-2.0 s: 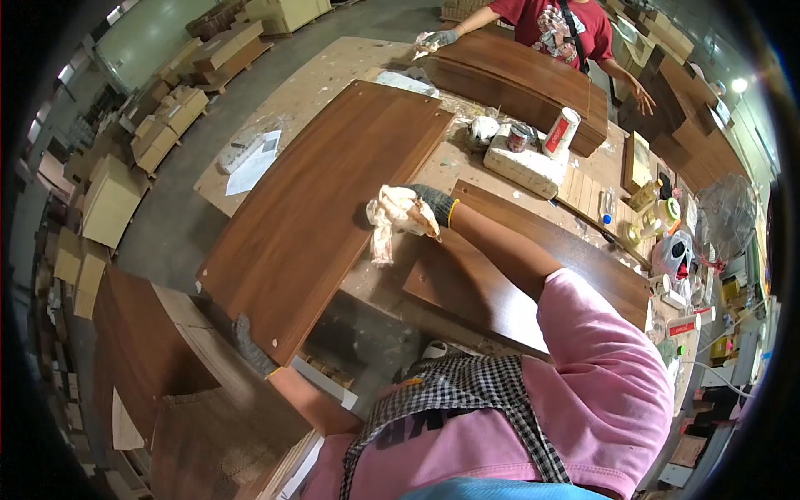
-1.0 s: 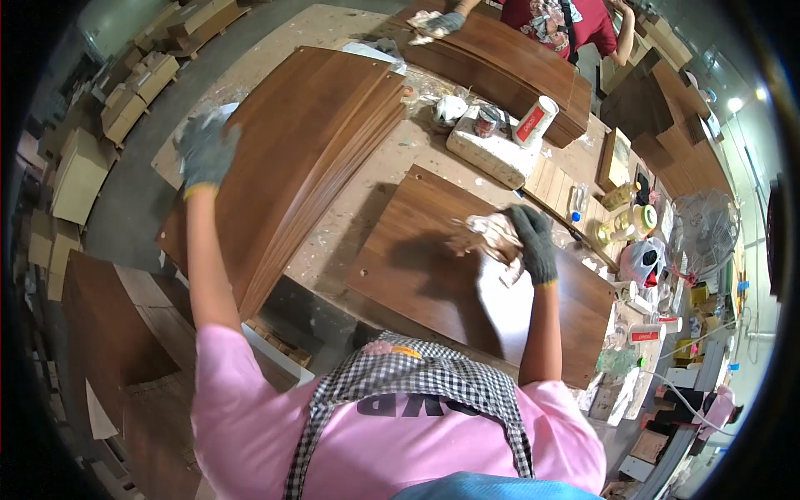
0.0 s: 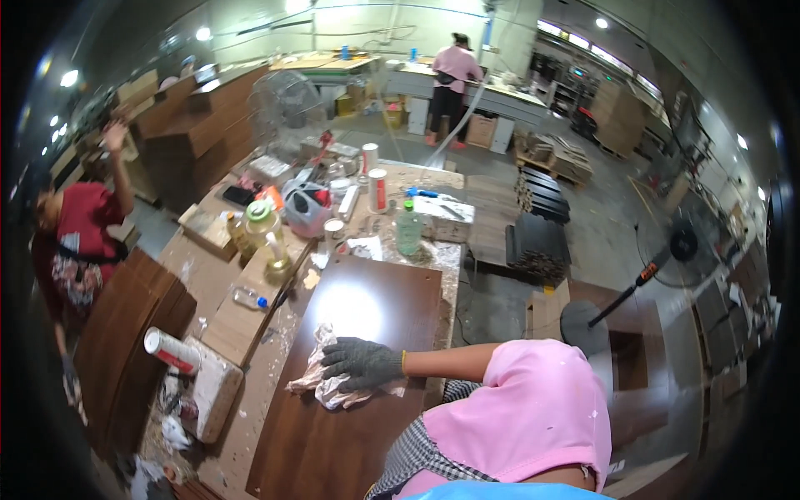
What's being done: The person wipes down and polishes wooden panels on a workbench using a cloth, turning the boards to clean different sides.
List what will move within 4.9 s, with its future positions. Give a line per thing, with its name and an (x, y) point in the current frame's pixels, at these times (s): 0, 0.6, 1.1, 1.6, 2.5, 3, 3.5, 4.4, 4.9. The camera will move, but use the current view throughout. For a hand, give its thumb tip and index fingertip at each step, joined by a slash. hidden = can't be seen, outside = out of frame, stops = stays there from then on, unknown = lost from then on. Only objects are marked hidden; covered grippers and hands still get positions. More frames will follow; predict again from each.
stained cream cloth: (328, 375) (324, 384) (327, 416) (378, 338) (352, 332) (355, 325) (351, 317) (357, 332) (357, 332)
left hand: (159, 473)/(157, 489) (163, 480)/(161, 496) (257, 426)/(239, 431) (258, 437)/(253, 440) (554, 451)/(550, 428) outside outside outside/(177, 497) outside/(201, 483)
right hand: (343, 387)/(328, 375) (329, 394)/(320, 376) (356, 444)/(336, 434) (381, 352)/(366, 334) (328, 315)/(345, 311) (334, 302)/(350, 305) (341, 301)/(348, 298) (266, 268)/(215, 230) (299, 422)/(240, 412)

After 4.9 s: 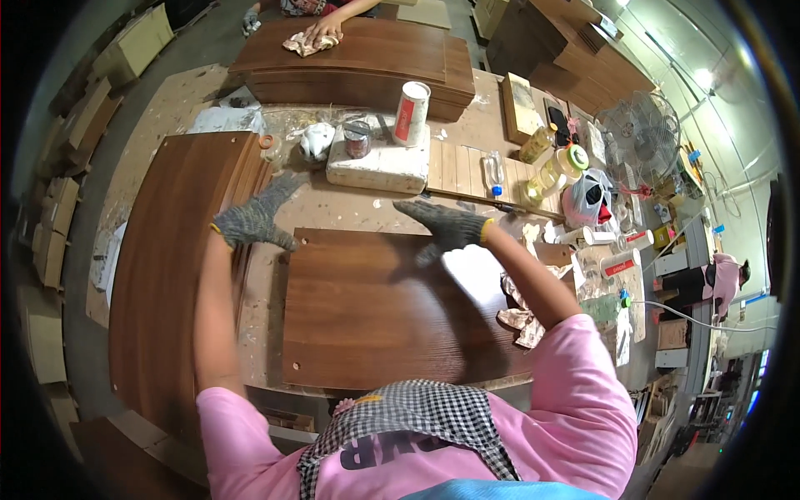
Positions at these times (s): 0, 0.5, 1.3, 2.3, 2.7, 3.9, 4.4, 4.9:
stained cream cloth: (525, 312) (525, 312) (525, 312) (524, 294) (578, 259) (492, 318) (547, 341) (589, 317)
left hand: (296, 247)/(295, 174) (300, 470)/(342, 437) outside outside (288, 305)/(271, 290) (296, 280)/(270, 262) (482, 232)/(476, 216) (486, 237)/(475, 234)
right hand: (422, 270)/(404, 203) (561, 332)/(532, 284) (422, 315)/(419, 289) (503, 293)/(518, 273) (564, 266)/(568, 253) (488, 349)/(497, 328) (550, 347)/(553, 336) (587, 314)/(592, 310)

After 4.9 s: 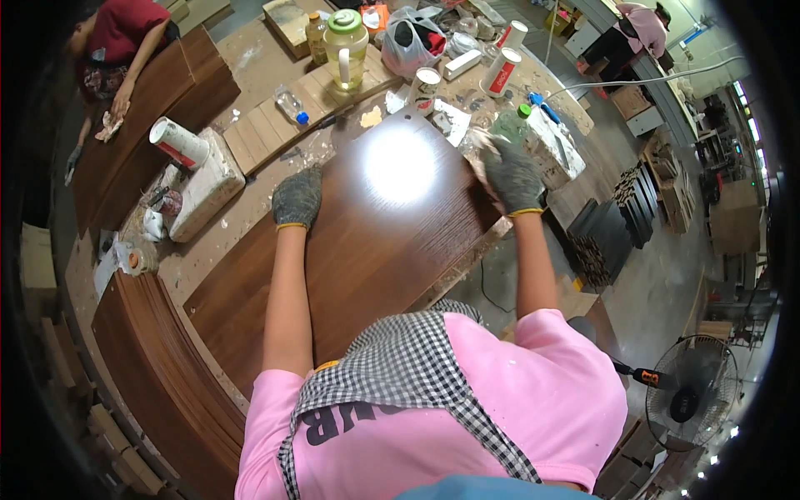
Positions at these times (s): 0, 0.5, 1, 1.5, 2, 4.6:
stained cream cloth: (482, 156) (416, 105) (518, 104) (508, 111) (558, 141) (433, 156)
green plastic bottle with green cap: (510, 127) (510, 127) (510, 127) (498, 134) (542, 92) (268, 161)
left hand: (313, 174)/(308, 177) (317, 174)/(314, 176) (327, 170)/(318, 159) (289, 215)/(245, 187) (262, 240)/(224, 226) (250, 387)/(238, 378)
right hand: (475, 157)/(482, 147) (429, 120)/(427, 105) (509, 100)/(516, 93) (511, 101)/(523, 88) (545, 120)/(548, 109) (464, 157)/(456, 129)

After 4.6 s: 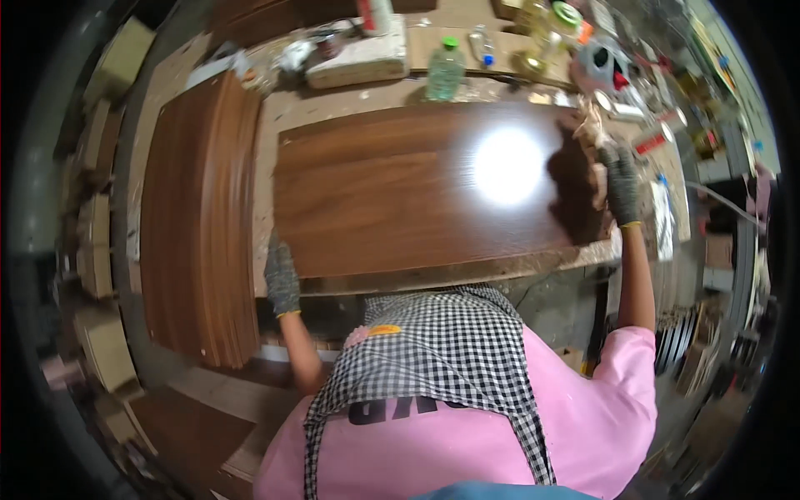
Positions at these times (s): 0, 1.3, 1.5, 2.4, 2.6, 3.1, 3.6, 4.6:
stained cream cloth: (598, 144) (304, 244) (291, 279) (615, 231) (467, 199) (615, 170) (308, 204) (296, 202)
left hand: (282, 254)/(276, 239) (265, 227)/(266, 209) (257, 242)/(259, 219) (289, 205)/(263, 202) (289, 205)/(262, 201) (283, 211)/(266, 209) (281, 226)/(266, 218) (405, 149)/(400, 126)
right hand: (597, 171)/(603, 146) (315, 295)/(295, 279) (286, 319)/(269, 319) (624, 229)/(627, 229) (475, 242)/(479, 215) (623, 163)/(626, 155) (298, 230)/(285, 215) (589, 179)/(593, 166)

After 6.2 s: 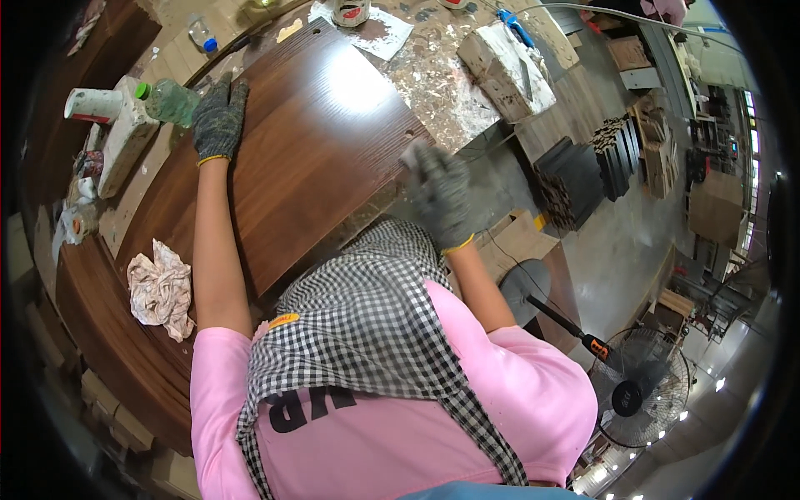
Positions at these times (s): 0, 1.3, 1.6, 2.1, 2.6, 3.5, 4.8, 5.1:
stained cream cloth: (161, 290) (162, 277) (166, 272) (164, 269) (158, 281) (149, 288) (439, 119) (298, 216)
brown wooden panel: (281, 181) (255, 206) (245, 212) (236, 205) (266, 181) (264, 183) (247, 196) (240, 200)
small piece of sandpaper: (411, 154) (228, 318) (215, 342) (197, 383) (385, 183) (336, 18) hidden hidden
left hand: (242, 82)/(228, 75) (148, 261)/(146, 248) (152, 256)/(150, 243) (154, 260)/(151, 248) (140, 277)/(138, 262) (136, 291)/(119, 284) (137, 272)/(112, 266) (138, 245)/(120, 230)
right hand: (413, 172)/(420, 140) (255, 326)/(224, 325) (237, 351)/(212, 344) (218, 385)/(202, 385) (388, 201)/(385, 180) (337, 37)/(341, 16) (460, 121)/(456, 88) (307, 239)/(284, 213)

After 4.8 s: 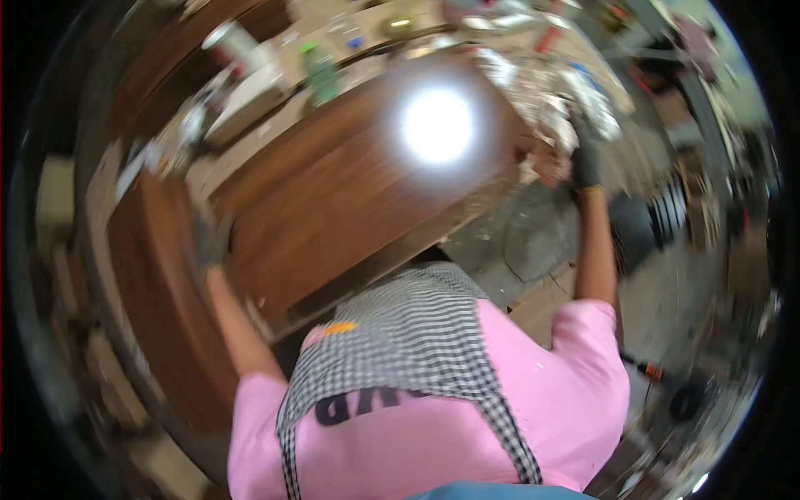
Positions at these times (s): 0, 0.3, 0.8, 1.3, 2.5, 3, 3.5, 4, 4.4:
stained cream cloth: (552, 131) (440, 182) (286, 314) (270, 229) (449, 70) (221, 280) (257, 259) (268, 237) (565, 138)
left hand: (228, 211)/(200, 199) (244, 184)/(223, 168) (251, 177)/(231, 159) (233, 191)/(224, 174) (255, 285)/(242, 271) (241, 299)/(230, 301) (195, 325)/(197, 309) (236, 275)/(224, 264) (243, 255)/(227, 256)
right hand: (567, 135)/(565, 109) (442, 205)/(437, 170) (275, 350)/(262, 350) (276, 266)/(264, 243) (427, 77)/(429, 58) (226, 290)/(209, 288) (275, 276)/(260, 257) (270, 255)/(252, 241) (560, 131)/(567, 119)

